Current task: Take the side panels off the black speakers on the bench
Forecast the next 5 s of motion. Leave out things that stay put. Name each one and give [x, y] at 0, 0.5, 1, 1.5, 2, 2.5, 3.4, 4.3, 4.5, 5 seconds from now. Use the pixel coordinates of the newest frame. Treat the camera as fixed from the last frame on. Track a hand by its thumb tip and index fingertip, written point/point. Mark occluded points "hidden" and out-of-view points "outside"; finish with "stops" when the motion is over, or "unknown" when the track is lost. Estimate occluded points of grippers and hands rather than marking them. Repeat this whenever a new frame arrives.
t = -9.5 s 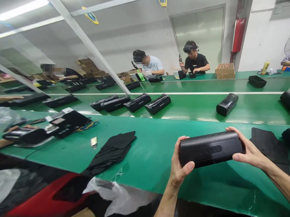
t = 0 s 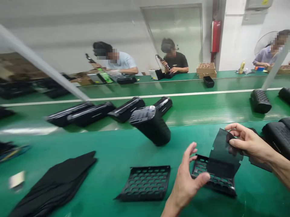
black perforated side panel: [215, 177] [213, 175] [212, 173] [215, 179] [215, 188] [212, 187] [216, 189] [216, 187] [216, 186] [212, 183]
black mesh sheet: [225, 154] [214, 174] [212, 174] [213, 181] [214, 178] [213, 190] [217, 194] [218, 194] [219, 192] [214, 191]
left hand: [208, 177]/[202, 153] [195, 163]/[197, 165] [198, 160]/[199, 160] [198, 168]/[191, 171] [198, 174]/[194, 177] [198, 176]/[198, 178] [199, 180]/[198, 179] [200, 184]/[200, 178] [201, 186]/[200, 177] [193, 187]/[194, 177]
right hand: [228, 141]/[226, 132] [227, 172]/[236, 175] [224, 175]/[217, 157] [232, 174]/[224, 172] [227, 161]/[232, 170] [236, 177]/[240, 180] [224, 176]/[228, 181] [225, 172]/[227, 177] [226, 172]/[226, 174] [231, 168]/[230, 170]

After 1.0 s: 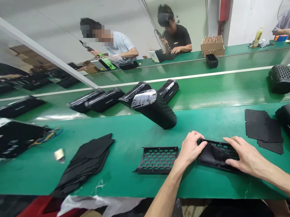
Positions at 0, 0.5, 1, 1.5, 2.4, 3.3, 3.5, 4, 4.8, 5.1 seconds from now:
black perforated side panel: [218, 156] [221, 162] [221, 170] [219, 170] [222, 171] [222, 170] [223, 169] [219, 165] [216, 165] [215, 166]
black mesh sheet: [217, 155] [219, 162] [220, 159] [219, 169] [223, 173] [223, 173] [224, 172] [220, 170] [218, 170] [217, 170]
left hand: [204, 142]/[204, 142] [203, 150]/[197, 152] [203, 155]/[200, 157] [204, 157]/[204, 158] [205, 161]/[204, 159] [206, 164]/[205, 158] [207, 167]/[205, 158] [199, 166]/[200, 157] stops
right hand: [229, 156]/[223, 140] [239, 156]/[230, 154] [234, 145]/[239, 152] [242, 158]/[246, 161] [230, 157]/[234, 161] [231, 155]/[232, 158] [232, 154]/[232, 155] [237, 151]/[236, 152] [238, 157]/[242, 160] [239, 151]/[240, 150]

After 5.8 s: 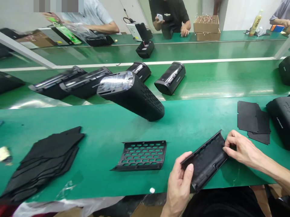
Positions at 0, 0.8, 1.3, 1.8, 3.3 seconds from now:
black perforated side panel: [205, 161] [206, 162] [207, 162] [209, 160] [211, 164]
black mesh sheet: [206, 162] [206, 158] [208, 163] [209, 160] [211, 166]
right hand: [226, 147]/[230, 151] [224, 146]/[230, 147] [222, 144]/[226, 146] [222, 144]/[228, 149] [225, 151]/[231, 155]

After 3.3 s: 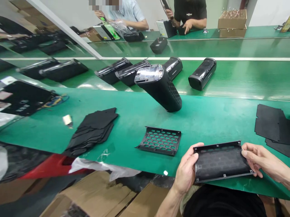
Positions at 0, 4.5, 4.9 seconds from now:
black speaker with white logo: hidden [204, 144] [204, 135]
black perforated side panel: [221, 162] [199, 129] [207, 125]
left hand: [201, 152]/[203, 145] [173, 151]/[208, 125] [173, 135]/[199, 115]
right hand: [238, 152]/[243, 157] [210, 151]/[202, 117] [214, 159]/[216, 117]

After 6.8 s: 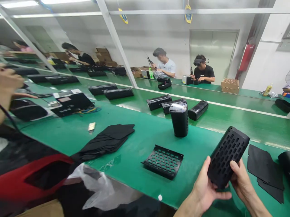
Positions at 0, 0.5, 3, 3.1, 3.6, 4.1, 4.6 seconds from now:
black speaker with white logo: [228, 157] [217, 166] hidden hidden hidden hidden hidden
black mesh sheet: [260, 162] [260, 162] [259, 158] [259, 158] [259, 157] [248, 161] [231, 168]
left hand: [208, 156]/[220, 165] [211, 174]/[203, 145] [223, 167]/[222, 174] [235, 170]/[235, 173] [248, 174]/[246, 170] [249, 164]/[248, 163] [227, 167]/[223, 167]
right hand: [232, 160]/[229, 149] [230, 181]/[218, 151] [254, 164]/[253, 169] [254, 163]/[252, 169] [270, 139]/[271, 145] unknown

